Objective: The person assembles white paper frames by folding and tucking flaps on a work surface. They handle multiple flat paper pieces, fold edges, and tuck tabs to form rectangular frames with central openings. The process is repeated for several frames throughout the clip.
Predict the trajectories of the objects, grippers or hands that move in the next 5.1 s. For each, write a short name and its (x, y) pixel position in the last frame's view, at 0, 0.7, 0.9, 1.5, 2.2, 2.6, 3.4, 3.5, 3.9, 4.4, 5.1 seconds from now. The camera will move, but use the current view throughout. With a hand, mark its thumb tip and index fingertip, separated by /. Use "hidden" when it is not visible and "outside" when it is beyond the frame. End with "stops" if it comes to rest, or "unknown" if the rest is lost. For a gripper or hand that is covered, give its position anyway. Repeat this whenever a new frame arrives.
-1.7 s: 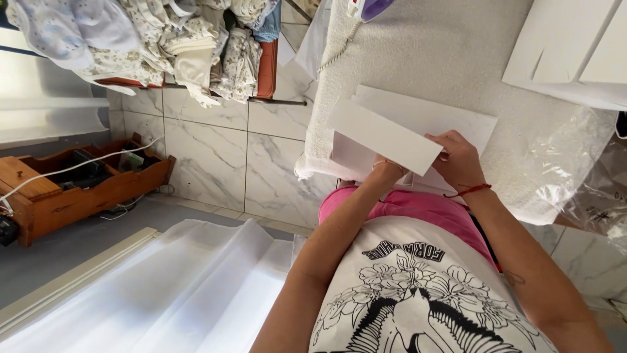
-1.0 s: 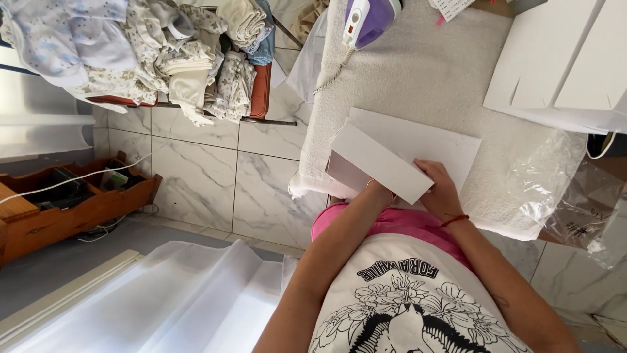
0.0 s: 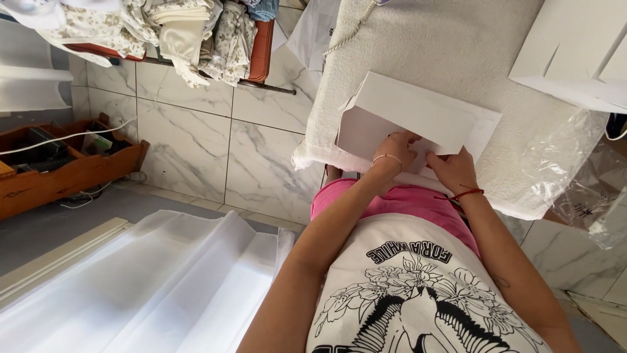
white cardboard window box: (404, 126) (389, 134) (395, 126) (396, 124) (402, 118) (406, 119) (412, 164) (413, 160) (409, 158) (403, 156) (401, 152)
left hand: (412, 152)/(418, 140) (332, 138)/(339, 133) (335, 138)/(344, 135) (333, 143)/(338, 132) (338, 130)/(338, 124) (342, 128)/(329, 99) (357, 159)/(397, 124) (355, 161)/(394, 128) (361, 162)/(380, 149) (352, 162)/(358, 132) (341, 146)/(344, 139)
right hand: (427, 157)/(436, 152) (356, 116)/(338, 106) (353, 115)/(339, 108) (347, 107)/(350, 109) (337, 104)/(328, 108) (343, 113)/(337, 113) (430, 196)/(451, 141) (441, 196)/(456, 145) (442, 192)/(432, 164) (421, 195)/(427, 171) (432, 189)/(444, 162)

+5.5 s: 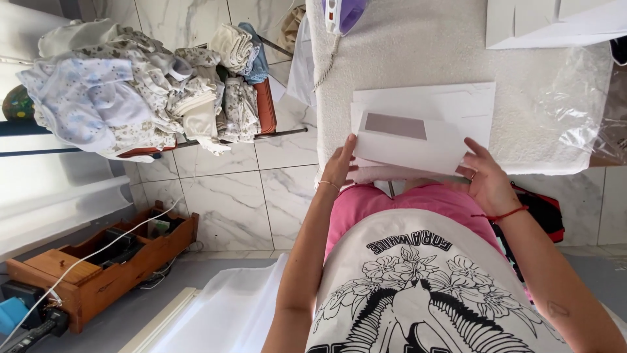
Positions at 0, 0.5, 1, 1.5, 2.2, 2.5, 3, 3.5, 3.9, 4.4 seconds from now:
white cardboard window box: (409, 143) (417, 135) (417, 132) (413, 133) (411, 130) (414, 129) (415, 128) outside (436, 8) (436, 8)
white cardboard window box blank: (427, 106) (427, 106) (427, 106) (427, 106) (427, 106) (427, 106) (427, 106) (427, 106) (423, 119) (430, 127)
left hand: (350, 135)/(354, 151) (371, 134)/(370, 147) (376, 135)/(370, 150) (370, 139)/(370, 154) (398, 134)/(406, 105) (408, 139)/(401, 109) (381, 145)/(351, 122) (394, 58)/(370, 29) (357, 146)/(350, 129) (367, 148)/(364, 140)
right hand: (466, 158)/(464, 140) (462, 130)/(460, 129) (451, 139)/(454, 135) (443, 141)/(464, 130) (413, 136)/(420, 106) (420, 136)/(430, 106) (452, 132)/(482, 112) (475, 33)/(494, 25) (490, 106)/(498, 94) (477, 137)/(488, 122)

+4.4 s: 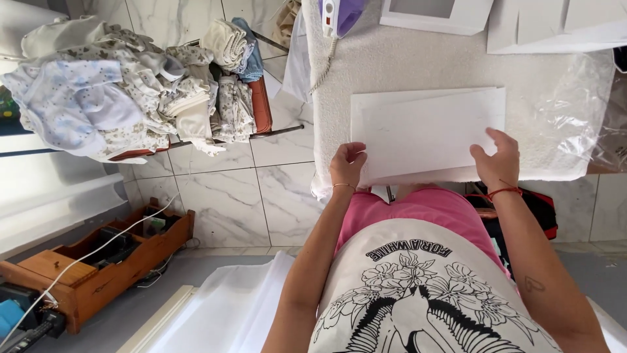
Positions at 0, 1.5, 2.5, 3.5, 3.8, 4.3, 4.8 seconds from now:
white cardboard window box blank: (427, 135) (413, 117) (415, 111) (406, 115) (404, 116) (401, 120) (412, 117)
left hand: (363, 156)/(360, 147) (331, 154)/(335, 151) (399, 170)/(380, 134) (366, 188)/(357, 162) (386, 201)/(359, 164) (352, 180)/(356, 166) (366, 166)/(358, 162)
right hand: (475, 148)/(486, 132) (482, 146)/(479, 141) (424, 163)/(441, 130) (426, 193)/(437, 168) (395, 194)/(420, 168) (427, 188)/(415, 176) (437, 169)/(437, 163)

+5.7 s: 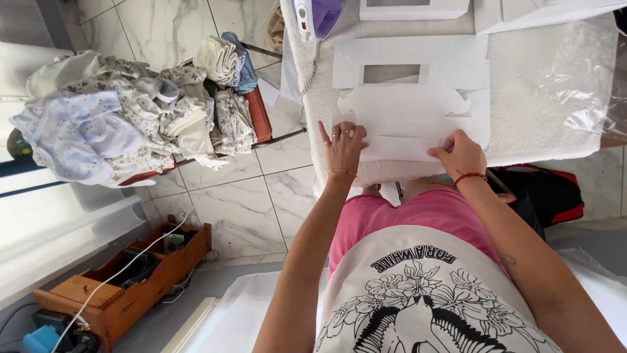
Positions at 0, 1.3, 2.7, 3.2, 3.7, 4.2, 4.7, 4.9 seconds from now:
white cardboard window box blank: (408, 103) (413, 117) (413, 145) (423, 142) (420, 137) (414, 126) (401, 128) (399, 132)
left hand: (364, 147)/(356, 132) (360, 136)/(344, 124) (386, 172)/(362, 142) (394, 129)/(389, 113) (385, 82)/(380, 84) (416, 102)/(406, 69) (349, 138)/(319, 121) (354, 140)/(328, 127)
right hand: (430, 152)/(447, 148) (465, 118)/(472, 110) (416, 174)/(436, 138) (422, 169)/(437, 136) (463, 111)/(487, 86) (461, 103)/(470, 94) (417, 124)/(418, 99) (417, 138)/(417, 96)

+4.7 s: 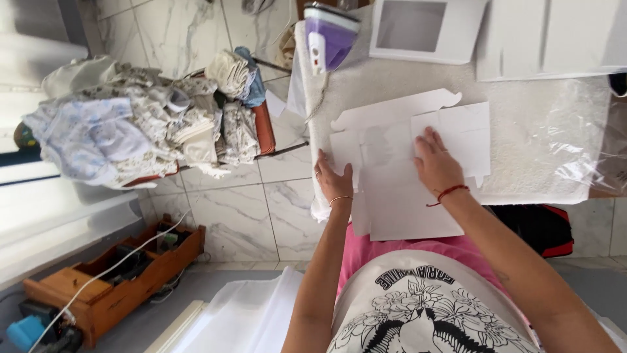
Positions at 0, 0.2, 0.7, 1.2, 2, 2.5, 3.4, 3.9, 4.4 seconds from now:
white cardboard window box blank: (400, 165) (398, 168) (405, 172) (405, 169) (405, 168) (397, 142) (390, 148) (390, 143) (388, 142)
left hand: (349, 168)/(323, 150) (354, 170)/(331, 155) (387, 178)/(358, 148) (371, 141)/(333, 114) (379, 141)/(354, 106) (350, 132)/(319, 106) (439, 193)/(432, 188) (432, 192)/(432, 179) (435, 194)/(435, 183)
right hand: (415, 163)/(417, 139) (414, 176)/(417, 136) (417, 186)/(419, 140) (433, 124)/(454, 103) (415, 129)/(430, 91) (454, 121)/(455, 110) (439, 195)/(439, 195) (444, 217)/(449, 213) (441, 202)/(445, 202)

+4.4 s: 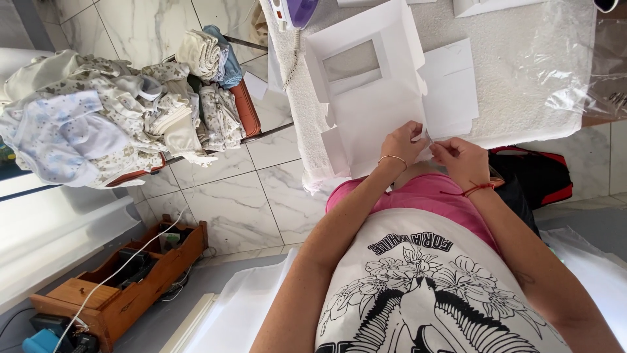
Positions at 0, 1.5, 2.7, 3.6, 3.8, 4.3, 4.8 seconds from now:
white cardboard window box blank: (367, 93) (367, 99) (355, 100) (339, 103) (329, 105) (349, 114) (353, 112)
left hand: (423, 142)/(422, 130) (335, 158)/(335, 160) (349, 154)/(352, 154) (332, 160)/(335, 155) (292, 166)/(311, 152) (314, 146)/(308, 126) (406, 132)/(385, 129)
right hand: (429, 147)/(433, 147) (340, 177)/(346, 168) (359, 167)/(357, 172) (352, 152)/(362, 143) (393, 111)/(397, 103) (382, 110)/(390, 107) (387, 111)/(397, 112)

